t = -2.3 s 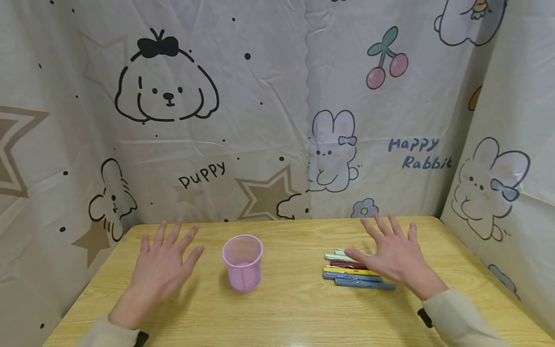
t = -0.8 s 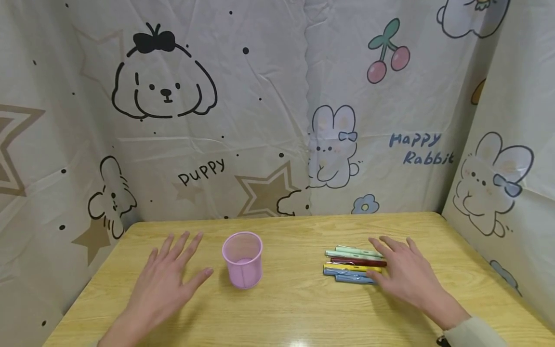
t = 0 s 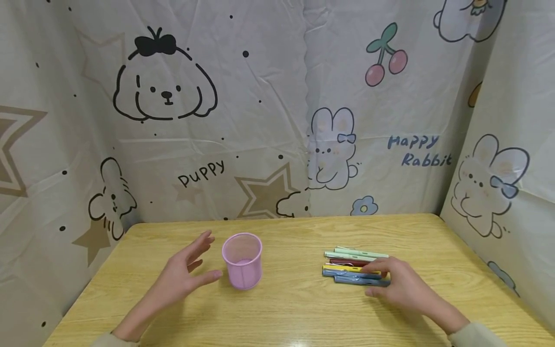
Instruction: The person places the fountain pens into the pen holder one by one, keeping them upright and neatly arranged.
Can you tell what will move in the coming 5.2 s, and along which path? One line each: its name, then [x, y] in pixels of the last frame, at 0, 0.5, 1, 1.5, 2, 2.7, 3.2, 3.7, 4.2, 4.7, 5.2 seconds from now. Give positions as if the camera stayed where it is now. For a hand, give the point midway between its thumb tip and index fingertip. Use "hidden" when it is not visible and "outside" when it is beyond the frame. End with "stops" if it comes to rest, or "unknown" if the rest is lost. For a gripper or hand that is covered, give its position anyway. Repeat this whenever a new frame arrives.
blue fountain pen: [362, 281] [362, 281] [362, 281] [358, 281] [358, 284] [359, 287] [360, 288] [361, 291] stops
left hand: [218, 248] [226, 245] [232, 245] [235, 246] [235, 248] [238, 250] stops
right hand: [358, 280] [358, 278] [355, 278] [354, 279] [354, 281] [353, 284] [354, 285] [356, 288] [357, 291] stops

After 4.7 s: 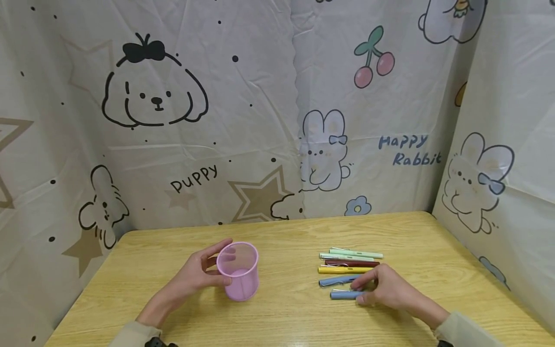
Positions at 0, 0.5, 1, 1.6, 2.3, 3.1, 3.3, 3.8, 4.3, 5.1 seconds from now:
blue fountain pen: [355, 295] [354, 295] [354, 295] [354, 295] [350, 286] [345, 275] [341, 271] [330, 264] [322, 262] [298, 249]
right hand: [352, 292] [351, 294] [350, 295] [349, 295] [344, 284] [335, 272] [333, 269] [323, 260] [313, 254] [294, 243]

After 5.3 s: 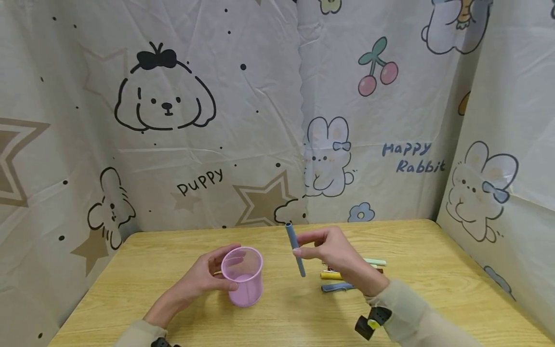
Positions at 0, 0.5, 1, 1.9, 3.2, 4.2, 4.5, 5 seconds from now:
blue fountain pen: [296, 250] [279, 241] [261, 236] [243, 249] [238, 259] [233, 270] stops
right hand: [293, 244] [277, 236] [260, 231] [241, 242] [236, 256] [268, 253] [296, 259] [328, 272]

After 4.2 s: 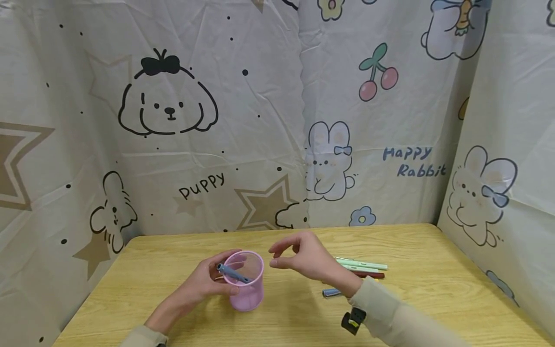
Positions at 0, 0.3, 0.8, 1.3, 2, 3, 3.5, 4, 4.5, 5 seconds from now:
blue fountain pen: [333, 292] [333, 292] [333, 292] [333, 292] [348, 289] [346, 292] [348, 297] stops
right hand: [269, 256] [296, 262] [329, 276] [344, 284] [344, 285] [344, 290] [345, 295] [344, 299] stops

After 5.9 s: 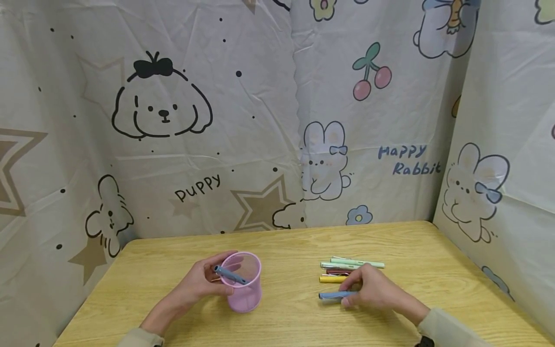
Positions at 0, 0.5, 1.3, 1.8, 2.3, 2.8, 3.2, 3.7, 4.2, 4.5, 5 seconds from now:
blue fountain pen: [344, 295] [340, 290] [335, 280] [330, 276] [322, 269] [306, 261] [293, 254] [273, 244] [255, 240] [247, 243] [241, 254]
right hand: [338, 296] [333, 290] [326, 279] [321, 273] [314, 265] [301, 258] [288, 251] [270, 242] [253, 238] [246, 240] [239, 251]

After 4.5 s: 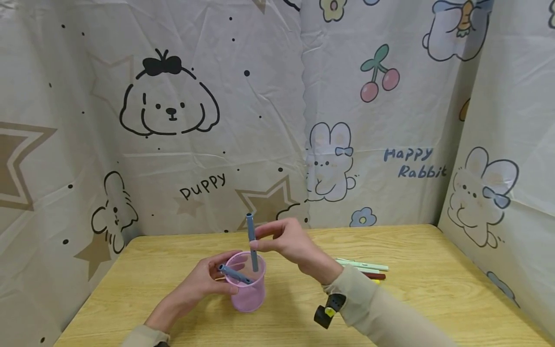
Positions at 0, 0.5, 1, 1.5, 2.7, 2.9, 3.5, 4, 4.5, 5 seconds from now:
blue fountain pen: [252, 243] [246, 253] [244, 259] [244, 261] [237, 269] stops
right hand: [251, 240] [244, 250] [243, 258] [243, 264] [251, 264] [263, 261] [304, 268] [328, 272] [343, 277] [346, 278]

